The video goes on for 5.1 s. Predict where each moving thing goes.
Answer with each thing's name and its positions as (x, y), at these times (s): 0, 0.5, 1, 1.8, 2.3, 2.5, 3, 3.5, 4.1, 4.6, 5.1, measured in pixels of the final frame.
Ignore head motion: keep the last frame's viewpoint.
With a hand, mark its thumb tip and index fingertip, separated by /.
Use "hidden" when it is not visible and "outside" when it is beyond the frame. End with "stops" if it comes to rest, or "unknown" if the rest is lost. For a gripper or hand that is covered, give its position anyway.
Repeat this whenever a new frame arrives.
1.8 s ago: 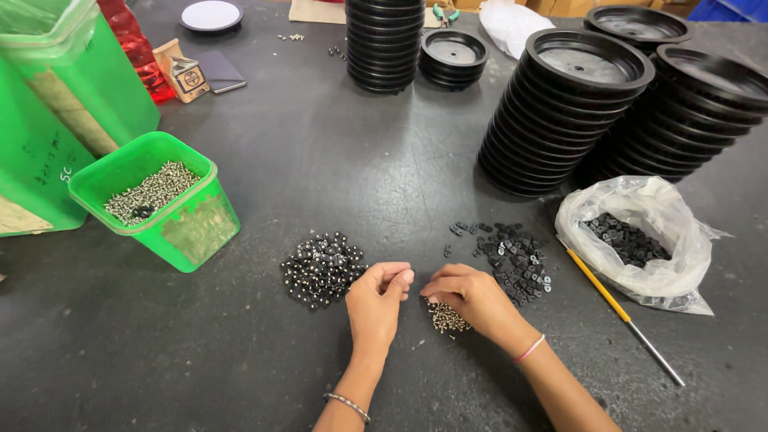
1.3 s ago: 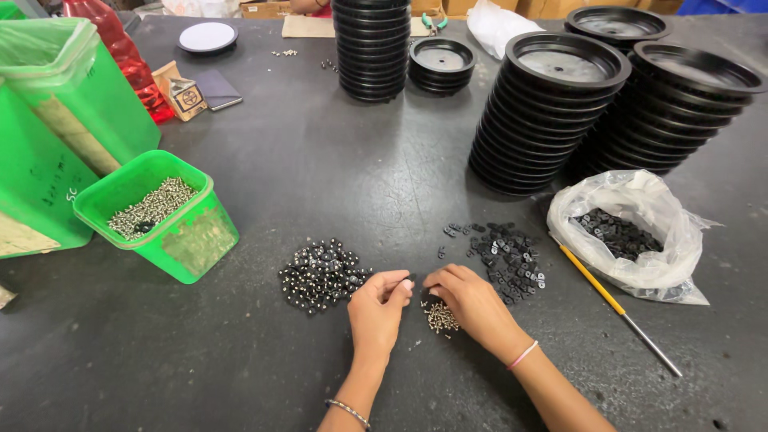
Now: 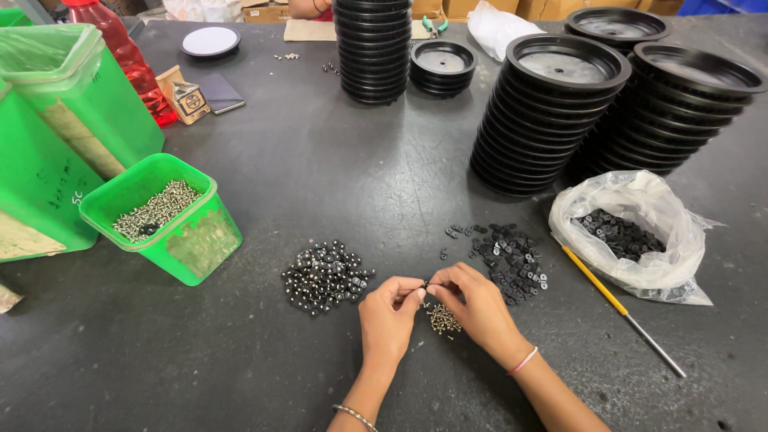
yellow-handled metal tool: (623, 311) (623, 311) (623, 311) (623, 311) (623, 311) (623, 311) (623, 311) (623, 311) (623, 311) (623, 311) (554, 286)
small black plastic piece: (425, 286) (430, 288) (430, 289) (406, 272) (405, 280) (404, 280) (426, 284) (427, 286) (430, 284) (411, 275) (410, 273)
left hand: (421, 290)/(419, 283) (422, 292)/(425, 286) (424, 295)/(425, 290) (407, 280)/(412, 272) (409, 284)/(410, 282) (409, 285)/(408, 283) (426, 292)/(421, 287) (429, 292)/(424, 291) (432, 299)/(425, 280) (411, 282)/(414, 271) (409, 277)/(416, 269)
right hand: (432, 291)/(434, 283) (437, 293)/(434, 284) (438, 292)/(437, 284) (426, 313)/(427, 306) (429, 311)/(428, 307) (424, 310)/(427, 303) (440, 288)/(436, 279) (437, 292)/(436, 284) (444, 283)/(435, 277) (522, 260)/(523, 253) (536, 275)/(540, 264)

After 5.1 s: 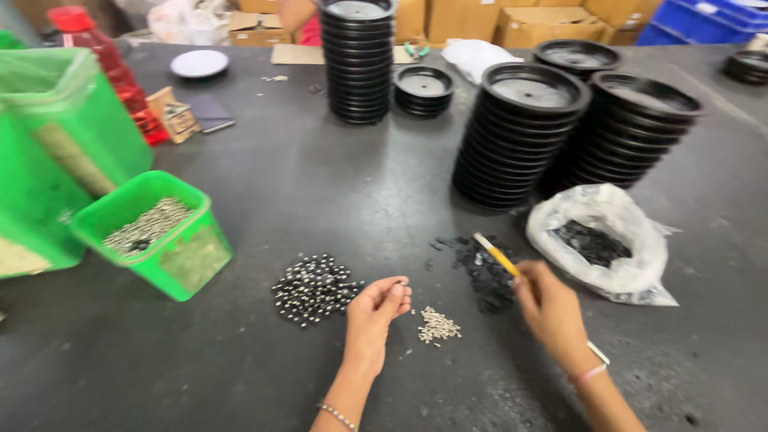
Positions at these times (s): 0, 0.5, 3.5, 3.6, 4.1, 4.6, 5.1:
yellow-handled metal tool: (535, 292) (497, 316) (600, 313) stops
small black plastic piece: (428, 264) (428, 264) (428, 264) (428, 264) (410, 267) (391, 271) (385, 274)
left hand: (399, 287)/(405, 280) (408, 295)/(412, 288) (395, 269)/(393, 260) (411, 262)/(406, 255) (426, 262)/(419, 258) (399, 273)/(398, 264) (386, 275)/(385, 267)
right hand: (519, 283)/(522, 272) (470, 317)/(466, 302) (684, 102)/(691, 74) (683, 101)/(688, 76) (693, 107)/(699, 81) (635, 147)/(639, 124) (459, 259)/(452, 243)

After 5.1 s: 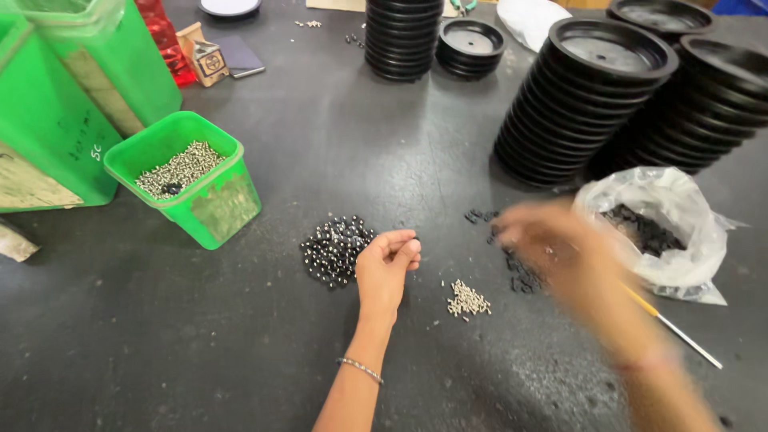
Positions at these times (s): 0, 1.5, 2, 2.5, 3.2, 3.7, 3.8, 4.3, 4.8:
small black plastic piece: (415, 241) (454, 265) (456, 265) (448, 283) (438, 308) (434, 270) (435, 265) (433, 259) (437, 256)
left hand: (414, 242)/(414, 234) (450, 271)/(449, 262) (451, 270)/(452, 259) (414, 264)/(414, 256) (440, 318)/(435, 301) (431, 275)/(428, 267) (428, 271)/(429, 260) (434, 265)/(431, 253) (430, 259)/(432, 252)
right hand: (504, 232)/(498, 214) (464, 270)/(462, 264) (465, 267)/(459, 260) (455, 285)/(455, 277) (451, 297)/(449, 285) (461, 271)/(453, 264) (470, 266)/(457, 256) (470, 265)/(457, 258) (457, 271)/(454, 264)

